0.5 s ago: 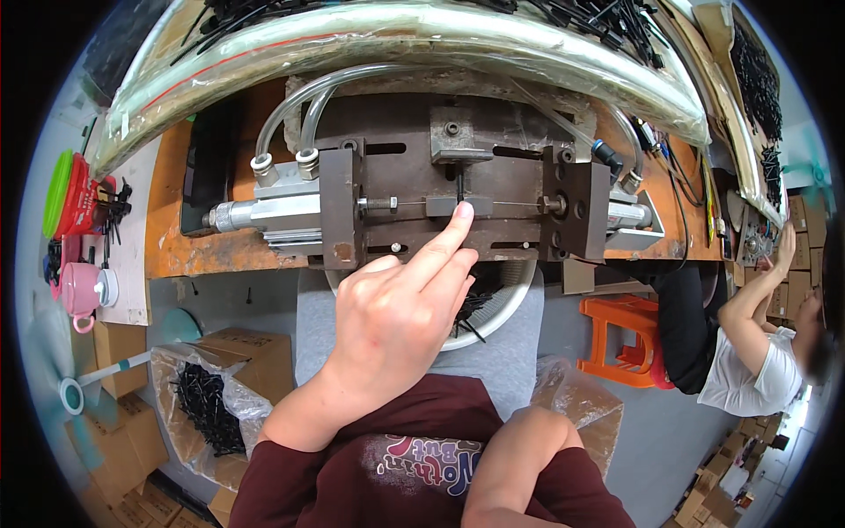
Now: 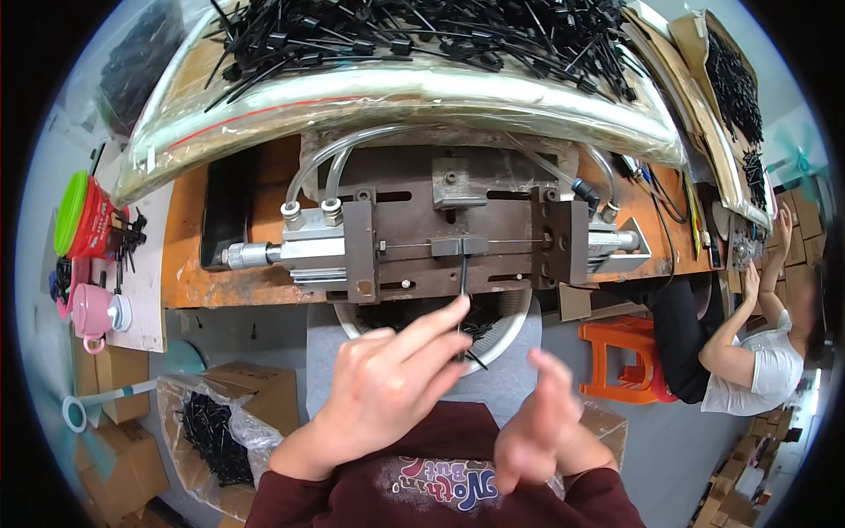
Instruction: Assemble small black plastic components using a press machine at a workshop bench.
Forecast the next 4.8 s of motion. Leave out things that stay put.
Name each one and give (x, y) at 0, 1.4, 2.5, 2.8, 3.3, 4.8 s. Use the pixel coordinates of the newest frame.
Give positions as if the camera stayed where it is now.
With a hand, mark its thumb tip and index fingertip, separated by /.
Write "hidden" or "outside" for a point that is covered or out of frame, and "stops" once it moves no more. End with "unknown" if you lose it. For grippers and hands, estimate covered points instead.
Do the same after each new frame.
bunch of black plastic stems: hidden (467, 21) (591, 26) (552, 278) (581, 312) (568, 312)
left hand: (453, 369)/(454, 348) (456, 393)/(481, 347) (436, 360)/(450, 323) (444, 345)/(450, 292) (472, 347)/(468, 313) (462, 349)/(474, 318)
right hand: (494, 459)/(493, 417) (477, 38)/(471, 17) (582, 18)/(558, 16) (490, 284)/(502, 252) (532, 300)/(560, 284) (535, 303)/(560, 294)

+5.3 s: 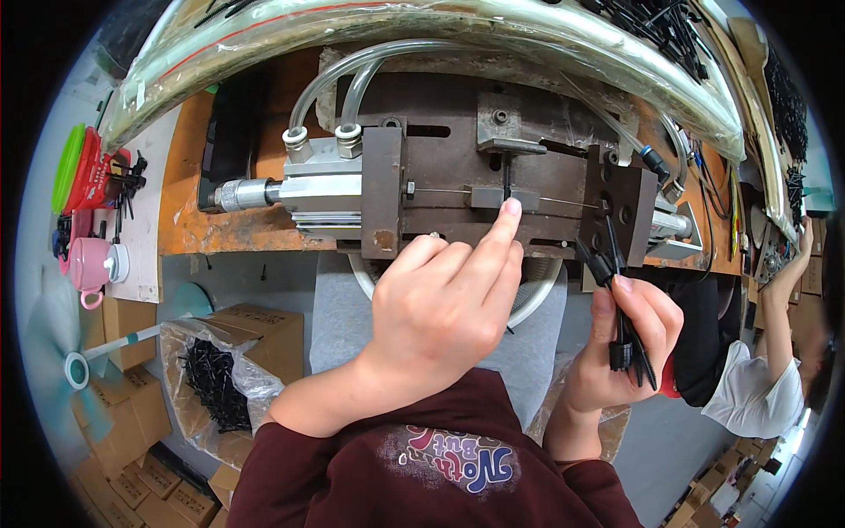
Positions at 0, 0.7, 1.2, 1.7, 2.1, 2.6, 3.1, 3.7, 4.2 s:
bunch of black plastic stems: (618, 304) (585, 293) (613, 299) (576, 335) (582, 321) (594, 319) (576, 316) hidden hidden
black plastic stem with cap: (507, 201) (496, 243) hidden hidden hidden hidden hidden hidden hidden
black plastic stem with cap: hidden hidden hidden hidden (518, 228) (508, 204) (503, 228) hidden hidden
black plastic stem with cap: hidden hidden hidden hidden hidden hidden hidden (507, 204) (505, 233)
black plastic stem with cap: hidden hidden hidden hidden hidden hidden hidden (637, 260) (542, 238)
left hand: (491, 274)/(505, 247) (525, 367)/(547, 344) (484, 283)/(495, 260) (519, 337)/(546, 307) (490, 326)/(519, 291) (489, 283)/(502, 253) (523, 375)/(547, 332) (488, 282)/(500, 255) (466, 329)/(482, 304)
right hand: (585, 289)/(618, 283) (557, 301)/(576, 279) (596, 302)/(615, 286) (596, 309)/(579, 307) (605, 308)/(596, 263) (625, 308)/(618, 275) (601, 304)/(584, 261) (669, 335)/(670, 260) (528, 297)/(543, 275)

